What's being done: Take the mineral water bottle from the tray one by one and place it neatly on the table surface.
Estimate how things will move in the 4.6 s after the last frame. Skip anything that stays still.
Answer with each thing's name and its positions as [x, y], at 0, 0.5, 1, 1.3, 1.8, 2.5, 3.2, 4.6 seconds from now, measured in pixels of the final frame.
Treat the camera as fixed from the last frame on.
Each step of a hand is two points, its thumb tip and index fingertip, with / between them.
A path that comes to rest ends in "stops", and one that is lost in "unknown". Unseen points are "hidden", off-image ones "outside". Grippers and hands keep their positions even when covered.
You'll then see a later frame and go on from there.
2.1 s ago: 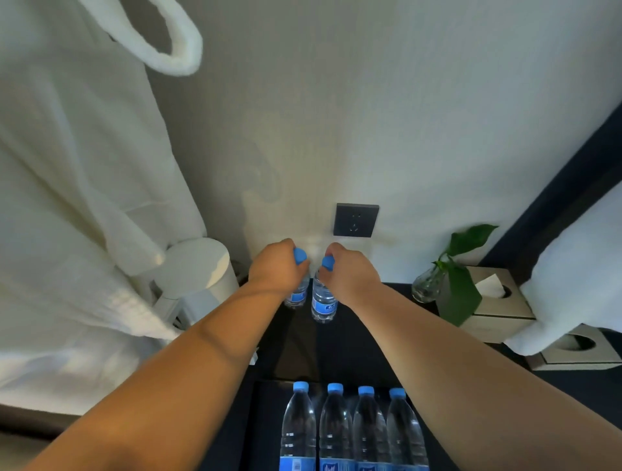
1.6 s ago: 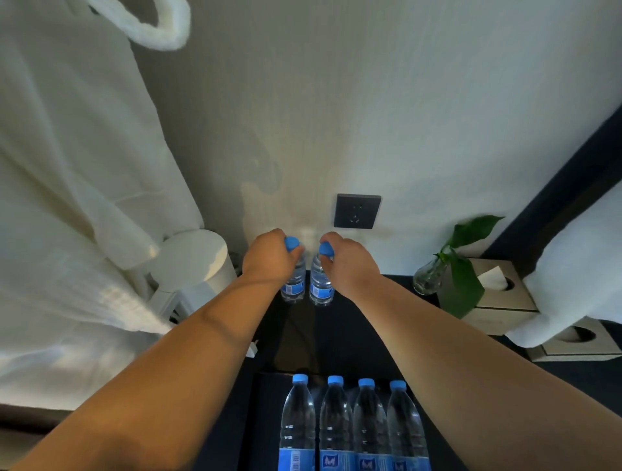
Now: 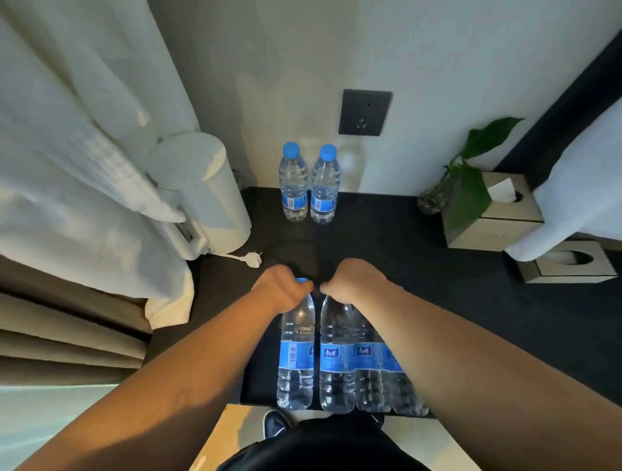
clear water bottle with blue cap and label: [296, 348] [301, 331] [290, 231] [292, 213] [285, 205] [284, 199] stops
clear water bottle with blue cap and label: [337, 352] [343, 352] [360, 244] [361, 202] [349, 193] stops
clear water bottle with blue cap and label: [367, 355] [367, 355] [367, 355] [367, 355] [367, 355] [367, 355] [373, 350] [342, 240]
clear water bottle with blue cap and label: [398, 369] [398, 369] [398, 369] [398, 369] [398, 369] [398, 369] [409, 352] [380, 235]
left hand: [309, 283]/[293, 294] [315, 267]/[296, 270] [298, 191]/[285, 193] [298, 175]/[286, 171] [293, 177]/[279, 175] [291, 255]/[275, 242] [384, 286]/[357, 295] [343, 191]/[330, 198]
right hand: [320, 287]/[336, 292] [341, 286]/[355, 299] [362, 206]/[366, 199] [376, 175]/[364, 168] [366, 169]/[353, 152] [365, 268]/[377, 247] [382, 293]/[400, 297] [370, 192]/[386, 189]

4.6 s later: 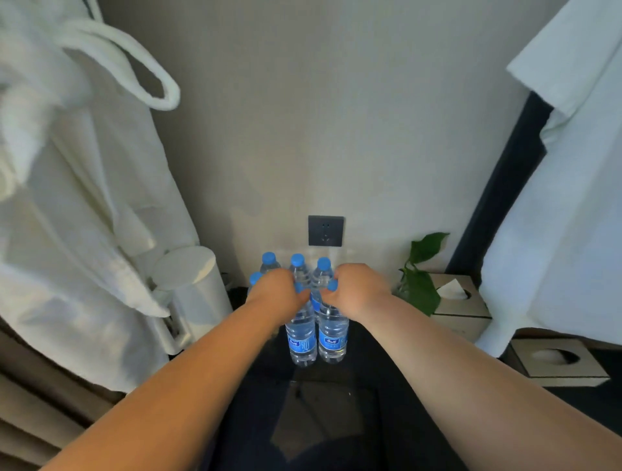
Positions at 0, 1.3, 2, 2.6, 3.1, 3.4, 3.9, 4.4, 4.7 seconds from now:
clear water bottle with blue cap and label: [301, 332] [295, 307] stops
clear water bottle with blue cap and label: [332, 327] [323, 313] stops
left hand: [303, 289]/[291, 295] [271, 252]/[267, 240] [277, 250]/[277, 246] [276, 251]/[280, 244] [276, 250]/[276, 248] [274, 249]/[268, 248] [274, 251]/[272, 248] stops
right hand: [325, 290]/[339, 288] [292, 253]/[296, 236] [295, 252]/[296, 250] [299, 254]/[299, 250] [298, 255]/[298, 251] [300, 254]/[298, 249] [300, 256]/[298, 249] [303, 257]/[298, 251] [305, 259]/[298, 249]

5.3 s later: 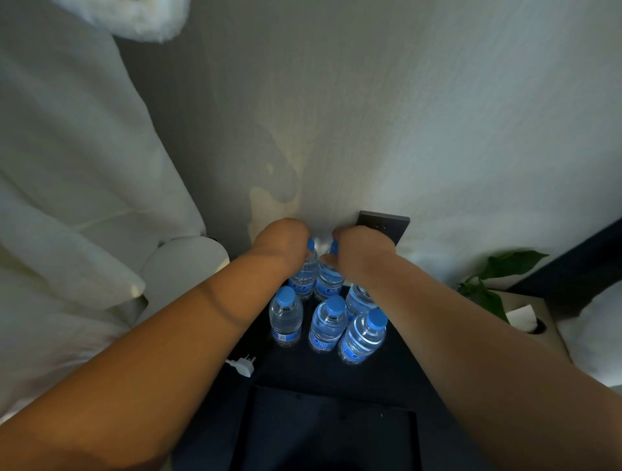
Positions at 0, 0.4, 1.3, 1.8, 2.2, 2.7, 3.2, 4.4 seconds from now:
clear water bottle with blue cap and label: [304, 274] [303, 273] [306, 274] [306, 274] [307, 274] [306, 274] [307, 274] [310, 292]
clear water bottle with blue cap and label: [359, 300] [359, 300] [359, 300] [359, 300] [359, 300] [359, 300] [359, 300] [361, 283]
left hand: [299, 250]/[297, 249] [303, 248]/[300, 246] [304, 249]/[305, 248] [298, 251]/[301, 249] [307, 249]/[302, 249] [310, 248]/[303, 244] [311, 248]/[305, 239] [346, 248]/[341, 238]
right hand: [325, 253]/[338, 246] [334, 253]/[341, 248] [331, 252]/[344, 241] [333, 255]/[343, 247] [334, 255]/[343, 247] [332, 252]/[343, 245] [330, 253]/[343, 245] [371, 256]/[378, 254]

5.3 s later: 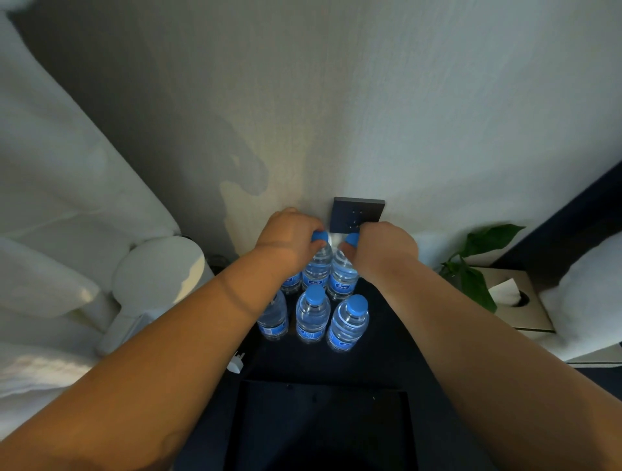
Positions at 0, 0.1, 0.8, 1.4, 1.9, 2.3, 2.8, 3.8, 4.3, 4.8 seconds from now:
clear water bottle with blue cap and label: [343, 272] [342, 274] [343, 271] [342, 272] [343, 270] [343, 271] [342, 271] [343, 272] [351, 256] [351, 256]
left hand: [322, 237]/[322, 225] [323, 237]/[322, 224] [323, 239]/[323, 223] [323, 239]/[323, 224] [324, 238]/[324, 222] [322, 238]/[323, 224] [323, 236]/[322, 223] [323, 243]/[316, 221] [284, 281]/[273, 280] [267, 297]/[271, 290]
right hand: [343, 239]/[363, 241] [342, 245]/[360, 239] [345, 243]/[363, 240] [343, 242]/[364, 239] [345, 240]/[361, 234] [349, 241]/[360, 236] [347, 242]/[360, 239] [345, 242]/[361, 237] [300, 283]/[318, 273] [308, 293]/[313, 284]

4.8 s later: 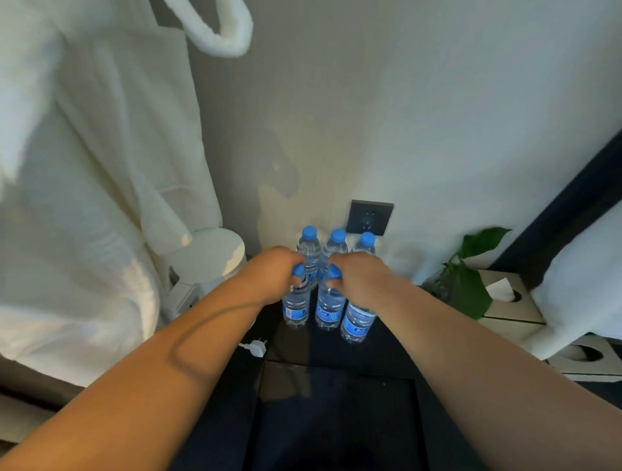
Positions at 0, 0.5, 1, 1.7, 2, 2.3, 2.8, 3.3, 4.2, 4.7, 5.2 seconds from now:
clear water bottle with blue cap and label: [296, 300] [301, 296] [305, 292] [307, 289] [306, 290] [306, 287] [305, 286] [306, 287] [306, 286] [310, 290] [313, 303]
clear water bottle with blue cap and label: [330, 302] [331, 298] [332, 297] [332, 297] [331, 297] [331, 295] [330, 290] [331, 291] [332, 289] stops
clear water bottle with blue cap and label: [358, 320] [358, 320] [358, 320] [358, 320] [358, 320] [358, 320] [358, 320] [358, 320] [358, 320] [357, 314] [356, 297]
left hand: [296, 279]/[298, 274] [306, 272]/[303, 265] [308, 268]/[302, 261] [313, 267]/[313, 252] [312, 264]/[304, 261] [311, 262]/[303, 262] [312, 258]/[305, 253] [311, 257]/[306, 254] [313, 258]/[306, 252] [318, 267]/[317, 246] [341, 267]/[340, 246]
right hand: [329, 278]/[334, 270] [336, 274]/[335, 265] [347, 275]/[330, 258] [348, 278]/[339, 257] [348, 277]/[336, 258] [335, 271]/[334, 255] [338, 263]/[340, 255] [332, 263]/[336, 249] [332, 261]/[342, 251] [352, 285]/[369, 281] [360, 273]/[369, 261]

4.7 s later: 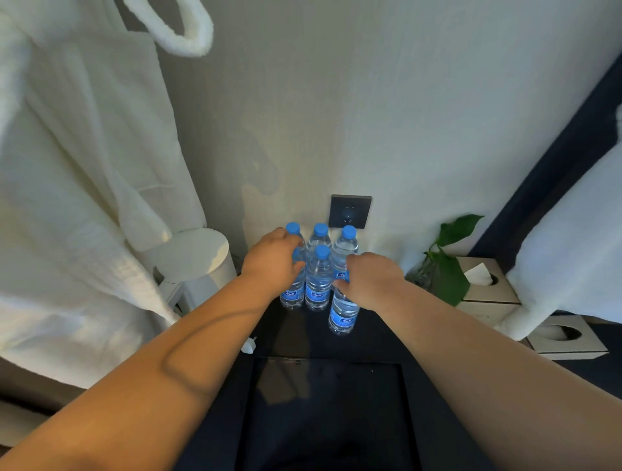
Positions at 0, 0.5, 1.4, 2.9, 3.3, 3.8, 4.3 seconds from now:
clear water bottle with blue cap and label: [294, 284] [297, 296] stops
clear water bottle with blue cap and label: [344, 307] [345, 292] [344, 287] stops
left hand: [301, 261]/[299, 241] [323, 259]/[322, 240] [315, 266]/[320, 239] [317, 254]/[318, 247] [324, 254]/[320, 243] stops
right hand: [335, 277]/[351, 272] [342, 265]/[350, 253] [344, 257]/[355, 250] [350, 257]/[353, 242] stops

